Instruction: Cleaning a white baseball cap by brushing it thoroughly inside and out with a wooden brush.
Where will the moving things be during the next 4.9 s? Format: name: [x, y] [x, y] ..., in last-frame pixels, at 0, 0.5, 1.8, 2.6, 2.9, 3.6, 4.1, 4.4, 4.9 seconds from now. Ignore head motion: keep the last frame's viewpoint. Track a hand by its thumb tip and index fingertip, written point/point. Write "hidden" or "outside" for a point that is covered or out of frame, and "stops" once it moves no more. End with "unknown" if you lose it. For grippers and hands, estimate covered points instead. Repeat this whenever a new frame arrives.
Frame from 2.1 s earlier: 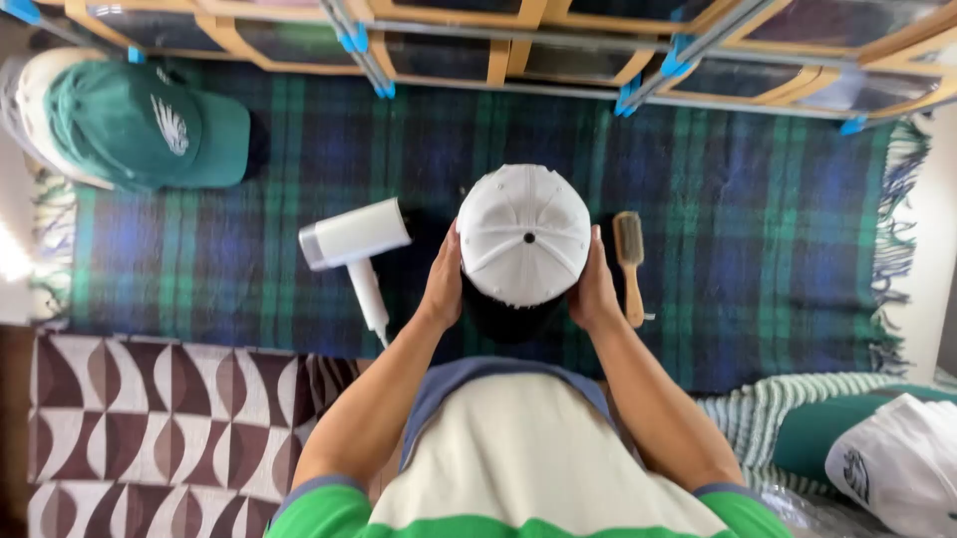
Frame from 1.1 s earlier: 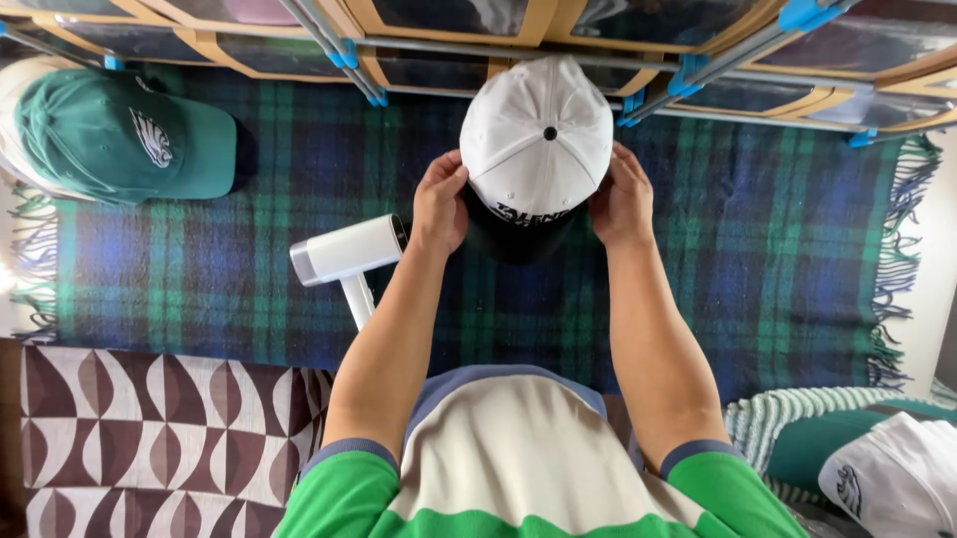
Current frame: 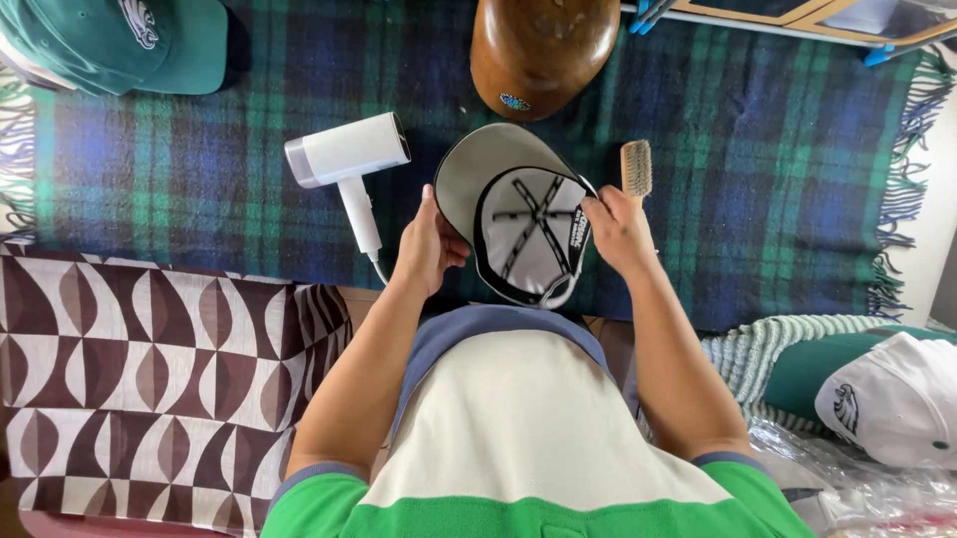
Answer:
white baseball cap: [516, 217] [510, 205] [519, 212] [510, 208] [520, 215] [522, 222] [513, 229] [537, 232] [546, 217]
wooden brush: [637, 176] [637, 176] [637, 176] [637, 176] [637, 176] [637, 176] [643, 187] [615, 188] [504, 226]
curved white cap insert: hidden hidden hidden [518, 201] [655, 94] [560, 112] stops
left hand: [428, 190]/[460, 222] [452, 194]/[418, 138] [448, 227]/[451, 221] [451, 218]/[453, 209] [456, 224]/[457, 216] [471, 213]/[467, 204] [458, 241]/[451, 225] [493, 229]/[476, 216] [489, 250]/[473, 219]
right hand: [589, 202]/[592, 216] [582, 215]/[570, 193] [533, 187]/[533, 175] [555, 211]/[572, 214] [681, 58]/[680, 40] [651, 101]/[659, 114] [639, 236]/[649, 230] [631, 232]/[625, 255] [522, 252]/[529, 231]

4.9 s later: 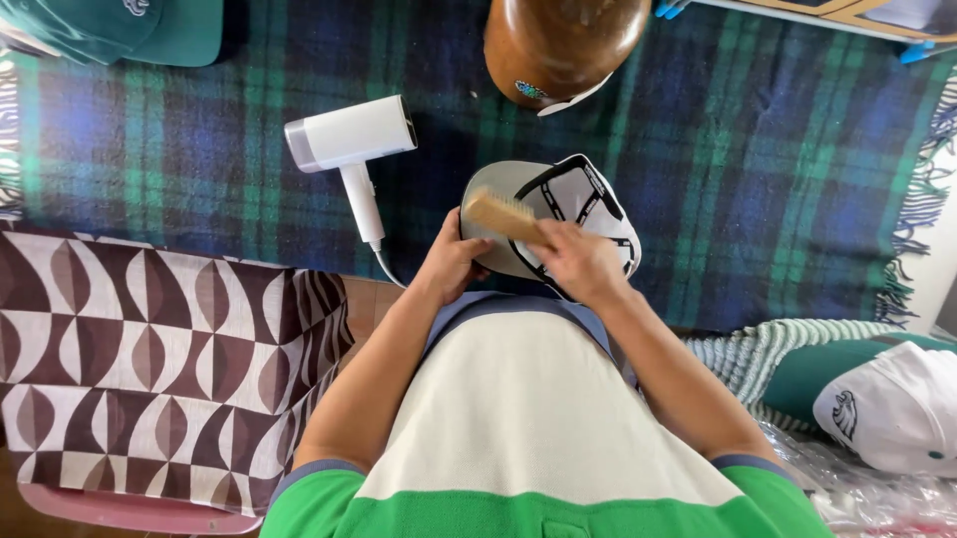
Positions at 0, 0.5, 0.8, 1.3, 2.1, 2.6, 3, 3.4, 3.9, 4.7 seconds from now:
white baseball cap: [553, 209] [542, 222] [538, 222] [561, 216] [548, 210] [545, 224] [549, 222] [560, 207] [567, 213] [555, 221]
wooden brush: [511, 221] [515, 191] [521, 192] [500, 238] [525, 196] [550, 161] [530, 181] [510, 213] [492, 239] [524, 198]
left hand: [493, 242]/[477, 208] [484, 241]/[472, 211] [488, 242]/[478, 213] [496, 248]/[489, 222] [491, 249]/[482, 233] [496, 249]/[488, 234] [495, 253]/[486, 235] [497, 250]/[485, 233] [499, 255]/[496, 235] [495, 250]/[487, 231]
right hand: [528, 246]/[536, 224] [525, 223]/[549, 217] [530, 215]/[559, 217] [515, 258]/[543, 251] [537, 229]/[560, 230] [550, 194]/[580, 206] [534, 220]/[558, 226] [531, 234]/[553, 238] [506, 262]/[537, 250] [533, 229]/[560, 233]

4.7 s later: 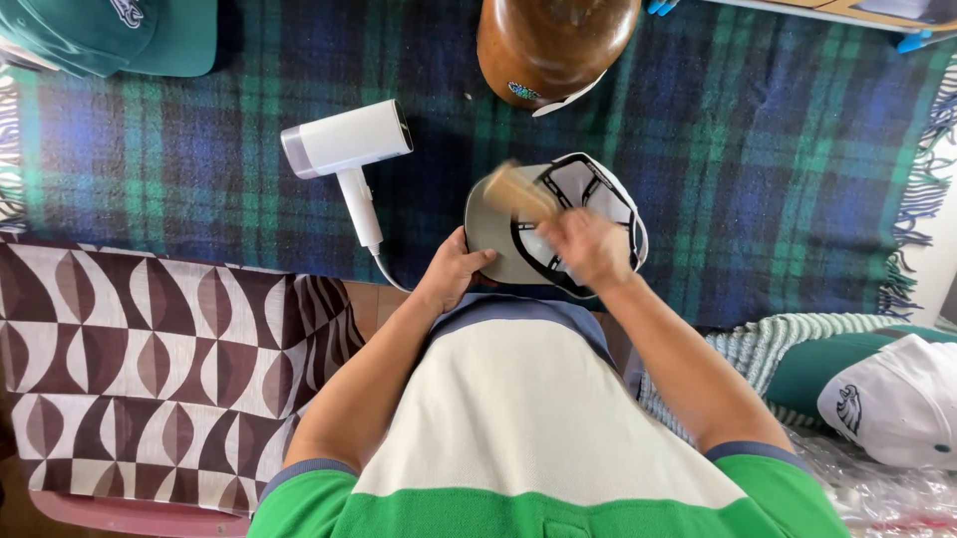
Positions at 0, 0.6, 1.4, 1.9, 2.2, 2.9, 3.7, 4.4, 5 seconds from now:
white baseball cap: [556, 221] [566, 215] [547, 225] [520, 181] [525, 178] [524, 172] [519, 166] [506, 175] [547, 193]
wooden brush: [525, 199] [499, 231] [539, 193] [552, 242] [563, 237] [563, 244] [537, 272] [615, 230] [525, 229]
left hand: [496, 251]/[489, 232] [505, 253]/[497, 234] [495, 225]/[480, 207] [492, 248]/[485, 231] [502, 257]/[480, 232] [509, 229]/[515, 241] [503, 222]/[498, 224] [498, 237]/[500, 236] [516, 264]/[514, 266]
right hand: [534, 229]/[561, 234] [519, 253]/[547, 249] [550, 215]/[576, 214] [559, 276]/[577, 280] [567, 274]/[586, 276] [570, 275]/[586, 281] [548, 296]/[572, 295] [613, 262]/[627, 268] [535, 256]/[540, 246]

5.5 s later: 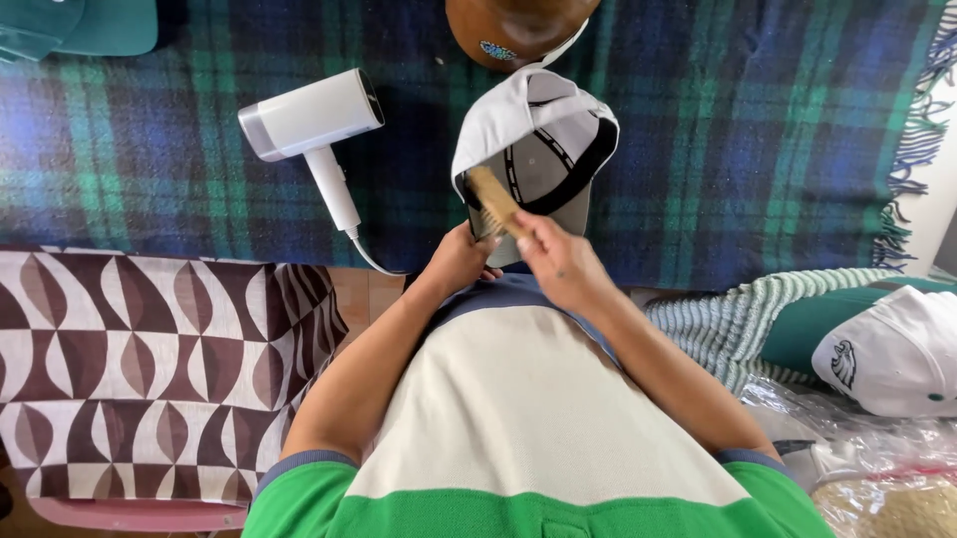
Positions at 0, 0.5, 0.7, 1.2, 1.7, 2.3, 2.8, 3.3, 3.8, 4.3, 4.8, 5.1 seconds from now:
white baseball cap: [534, 157] [538, 170] [527, 166] [526, 158] [523, 156] [537, 159] [514, 170] [526, 175] [507, 163] [524, 173] [516, 156] [509, 153]
wooden brush: [498, 206] [570, 155] [511, 189] [551, 151] [487, 199] [497, 199] [538, 168] [549, 152] [534, 196] [550, 155] [505, 209] [513, 207]
left hand: [500, 235]/[498, 238] [497, 244]/[495, 250] [491, 240]/[489, 246] [488, 238]/[484, 243] [497, 232]/[489, 228] [487, 233]/[481, 230] [487, 242]/[479, 241] [485, 249]/[480, 245] [481, 238]/[471, 232] [486, 242]/[473, 235] [486, 230]/[472, 227] [480, 228]/[464, 220]
right hand: [519, 242]/[514, 220] [579, 190]/[590, 185] [528, 220]/[541, 211] [565, 195]/[577, 190] [512, 240]/[504, 207] [523, 241]/[510, 210] [556, 200]/[560, 196] [566, 195]/[569, 183] [562, 224]/[568, 221] [560, 195]/[572, 184] [528, 245]/[525, 226] [528, 241]/[532, 231]

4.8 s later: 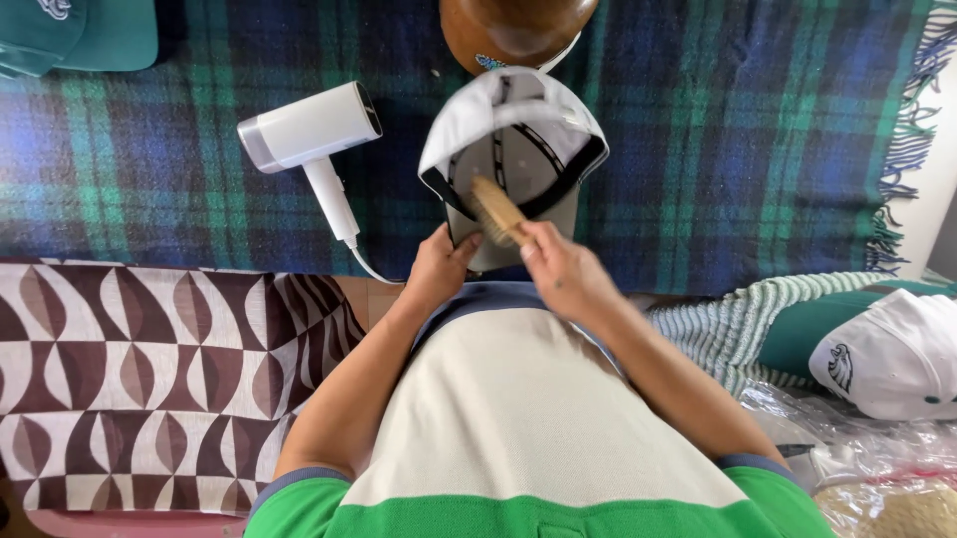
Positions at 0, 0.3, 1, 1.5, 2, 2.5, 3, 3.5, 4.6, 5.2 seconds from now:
white baseball cap: [511, 161] [504, 158] [511, 173] [490, 212] [482, 167] [494, 181] [502, 173] [490, 175] [496, 170] [498, 173]
wooden brush: [501, 214] [509, 212] [497, 200] [526, 132] [517, 157] [543, 187] [486, 208] [540, 180] [506, 201] [566, 162]
left hand: [483, 235]/[468, 232] [476, 233]/[460, 225] [465, 242]/[451, 237] [470, 178]/[454, 177] [429, 189]/[427, 184] [425, 209]/[426, 205] [432, 201]/[431, 198] [422, 197]/[421, 197] [429, 195]/[428, 197] [428, 199]/[431, 205]
right hand: [525, 249]/[521, 231] [525, 245]/[528, 235] [514, 234]/[521, 227] [550, 177]/[552, 147] [527, 206]/[545, 218] [551, 226]/[554, 195] [511, 242]/[501, 213] [554, 221]/[551, 195] [536, 240]/[532, 215] [578, 212]/[578, 183]

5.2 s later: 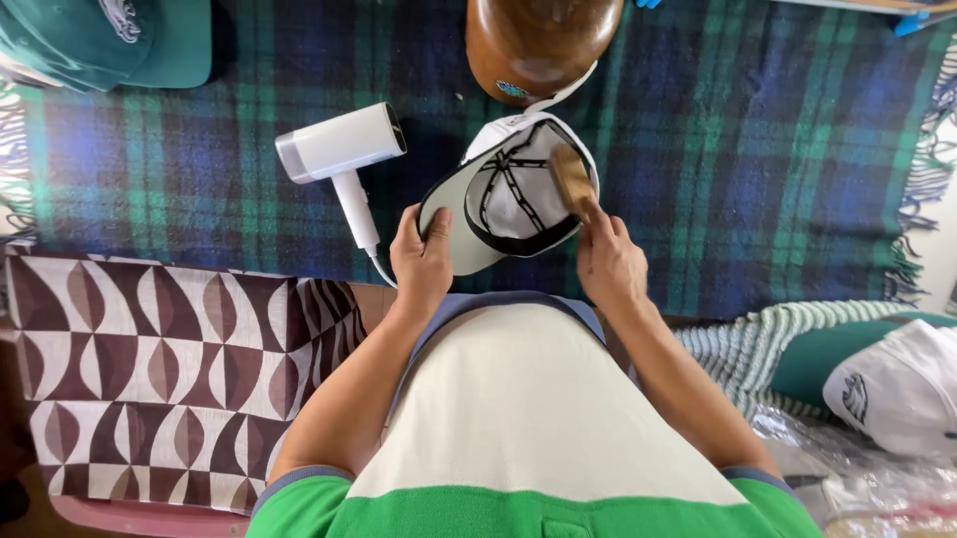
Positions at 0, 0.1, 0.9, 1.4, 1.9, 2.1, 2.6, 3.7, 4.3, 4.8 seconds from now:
white baseball cap: [508, 190] [517, 194] [493, 181] [506, 203] [489, 201] [504, 229] [516, 194] [528, 179] stops
wooden brush: [574, 182] [520, 197] [512, 235] [565, 195] [599, 197] [537, 129] [616, 92] [506, 245] [512, 246] [536, 208]
left hand: [442, 212]/[444, 218] [446, 214]/[446, 218] [427, 212]/[426, 213] [442, 224]/[441, 227] [437, 183]/[423, 189] [481, 170]/[481, 169] [496, 141]/[493, 128] [500, 142]/[498, 127] [485, 162]/[483, 146] [492, 150]/[488, 131]
right hand: [584, 231]/[585, 203] [531, 243]/[537, 238] [543, 269]/[536, 250] [577, 233]/[580, 215] [607, 239]/[620, 229] [546, 186]/[572, 173] [588, 147]/[610, 148] [534, 272]/[519, 260] [544, 270]/[528, 254] [564, 243]/[557, 214]

